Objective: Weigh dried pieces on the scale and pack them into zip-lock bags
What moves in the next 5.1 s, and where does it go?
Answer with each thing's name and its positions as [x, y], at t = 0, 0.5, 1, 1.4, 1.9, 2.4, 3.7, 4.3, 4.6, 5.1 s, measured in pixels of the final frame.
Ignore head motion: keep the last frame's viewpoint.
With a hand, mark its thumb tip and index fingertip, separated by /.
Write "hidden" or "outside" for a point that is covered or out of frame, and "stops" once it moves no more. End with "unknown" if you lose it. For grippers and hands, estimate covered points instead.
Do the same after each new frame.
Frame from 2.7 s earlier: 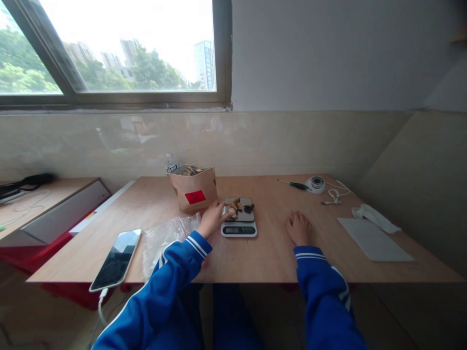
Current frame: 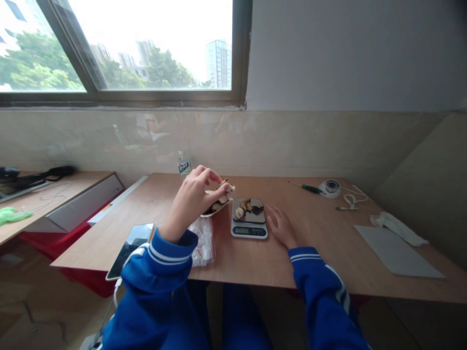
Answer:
brown paper pouch with red label: [216, 202] [209, 220] [209, 220] [209, 220] [209, 220] [214, 222] [206, 187] stops
dark curved dried piece: [258, 210] [260, 211] [267, 212] [271, 215] [275, 214] [277, 212] [272, 212] [274, 213] [275, 211] [257, 200]
irregular beige dried piece: [229, 188] [243, 219] [239, 217] [257, 216] [254, 214] hidden [258, 211] stops
left hand: [227, 186]/[219, 186] [242, 224]/[240, 218] [239, 220]/[237, 214] [259, 218]/[257, 214] [251, 214]/[256, 207] [205, 253]/[219, 228] [219, 212]/[222, 209] [228, 223]/[235, 220] stops
right hand: [269, 217]/[265, 207] [265, 217]/[261, 208] [269, 217]/[267, 210] [274, 217]/[267, 213] [276, 215]/[270, 211] [259, 224]/[252, 213] [271, 216]/[268, 209] [274, 216]/[274, 211] [275, 210]/[277, 208] [275, 204]/[272, 202]

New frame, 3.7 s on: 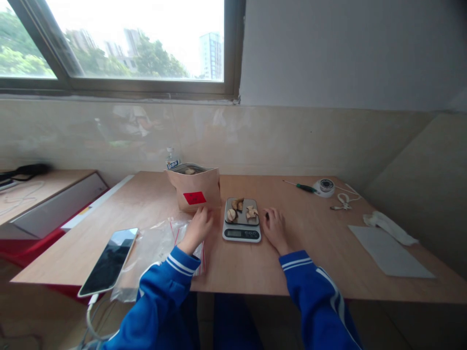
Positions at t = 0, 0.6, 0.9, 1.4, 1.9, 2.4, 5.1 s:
brown paper pouch with red label: [196, 189] [196, 189] [196, 189] [196, 189] [196, 189] [196, 189] [194, 204]
dark curved dried piece: [266, 214] [269, 215] [270, 212] [251, 201] stops
left hand: [210, 216]/[213, 212] [220, 226]/[228, 223] [220, 225]/[225, 223] [220, 224]/[224, 223] [215, 223]/[219, 220] [219, 229]/[226, 230] [198, 211]/[201, 201]
right hand: [265, 218]/[262, 210] [268, 218]/[268, 212] [269, 212]/[271, 209] [269, 205]/[266, 202] [261, 210]/[256, 210] [263, 209]/[257, 211] [261, 211]/[257, 206]

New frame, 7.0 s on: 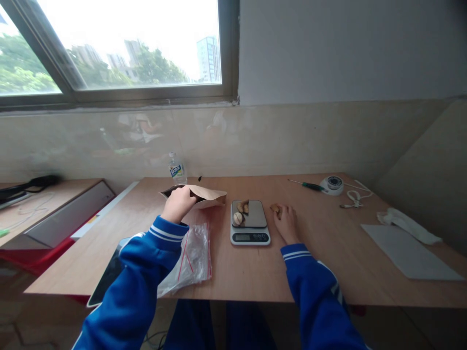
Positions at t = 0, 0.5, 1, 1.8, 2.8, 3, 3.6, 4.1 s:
brown paper pouch with red label: [202, 196] [197, 201] [198, 208] [189, 212] stops
clear zip-lock bag: hidden hidden hidden hidden hidden hidden [187, 264] [203, 259]
pale oblong dried piece: hidden [179, 206] [177, 230] [253, 214] stops
left hand: [198, 194]/[199, 192] [187, 203]/[179, 200] [183, 236]/[180, 237] [233, 226]/[245, 225] [191, 262]/[196, 258] [191, 269]/[194, 274] [196, 264]/[198, 261] [200, 256]/[200, 247]
right hand: [276, 212]/[276, 207] [276, 213]/[276, 207] [278, 213]/[276, 207] [278, 213]/[276, 207] [277, 214]/[276, 207] [275, 214]/[275, 208] [279, 210]/[277, 204] [264, 242]/[258, 237]

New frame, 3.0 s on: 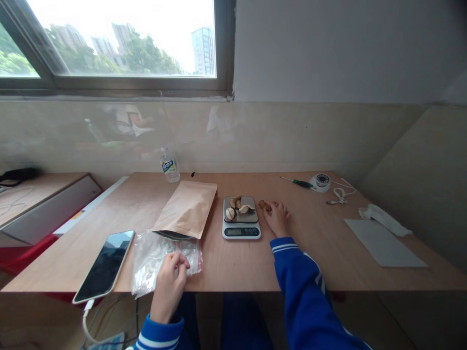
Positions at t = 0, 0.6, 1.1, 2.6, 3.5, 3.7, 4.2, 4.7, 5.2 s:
clear zip-lock bag: hidden [178, 258] [195, 252] [238, 264] [226, 246] [207, 241] [211, 243] [206, 249] [209, 253]
pale oblong dried piece: [246, 209] [246, 209] [246, 209] [246, 209] [246, 209] [243, 210] [240, 211] [208, 252] [215, 261]
left hand: [182, 263]/[186, 268] [187, 258]/[190, 255] [191, 250]/[192, 241] [213, 265]/[219, 277] [204, 252]/[201, 267] [207, 243]/[205, 260] [211, 244]/[208, 260] [197, 251]/[206, 259] [200, 253]/[207, 266]
right hand: [266, 209]/[266, 204] [270, 206]/[269, 200] [254, 236]/[249, 231] [236, 265]/[240, 271] [254, 232]/[246, 239] [247, 212]/[245, 202] [243, 216]/[235, 207] [218, 249]/[200, 253] [227, 218]/[226, 213]

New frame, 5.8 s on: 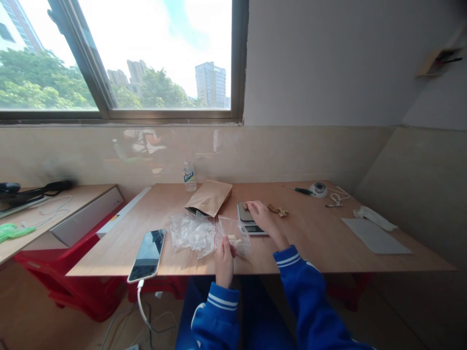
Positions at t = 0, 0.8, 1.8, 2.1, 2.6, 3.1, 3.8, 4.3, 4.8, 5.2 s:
clear zip-lock bag: [235, 239] [235, 241] [255, 241] [259, 245] [266, 256] [261, 253] [253, 251] stops
left hand: [226, 236]/[233, 248] [227, 239]/[236, 249] [231, 241]/[233, 238] [250, 247]/[251, 240] [244, 244]/[247, 241] [237, 239]/[238, 236] [231, 237]/[232, 239] [231, 238]/[230, 238] [230, 241]/[229, 236] [229, 241]/[227, 239]
right hand: [249, 204]/[245, 204] [249, 204]/[244, 208] [274, 230]/[273, 235] [275, 233]/[271, 237] [293, 233]/[283, 246] [287, 233]/[278, 244] [274, 235]/[267, 236] [275, 237]/[268, 234] [275, 238]/[270, 234] [274, 238]/[271, 236]

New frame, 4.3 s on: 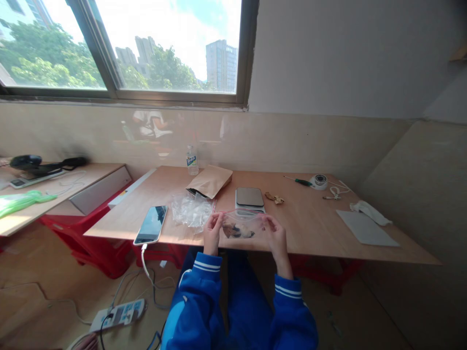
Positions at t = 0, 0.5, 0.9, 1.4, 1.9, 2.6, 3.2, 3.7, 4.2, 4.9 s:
left hand: [223, 216]/[223, 217] [223, 219]/[223, 215] [222, 219]/[221, 218] [221, 219]/[220, 219] [225, 221]/[222, 219] [225, 221]/[223, 222] [229, 223]/[227, 223] [227, 223]/[227, 224] [229, 223]/[228, 221] [236, 225]/[233, 225]
right hand: [264, 218]/[259, 216] [265, 220]/[262, 217] [264, 220]/[262, 219] [262, 220]/[261, 220] [258, 220]/[259, 218] [258, 219]/[257, 219] [256, 222]/[254, 221] [253, 222]/[250, 218] [248, 227]/[246, 223] [253, 222]/[259, 211]

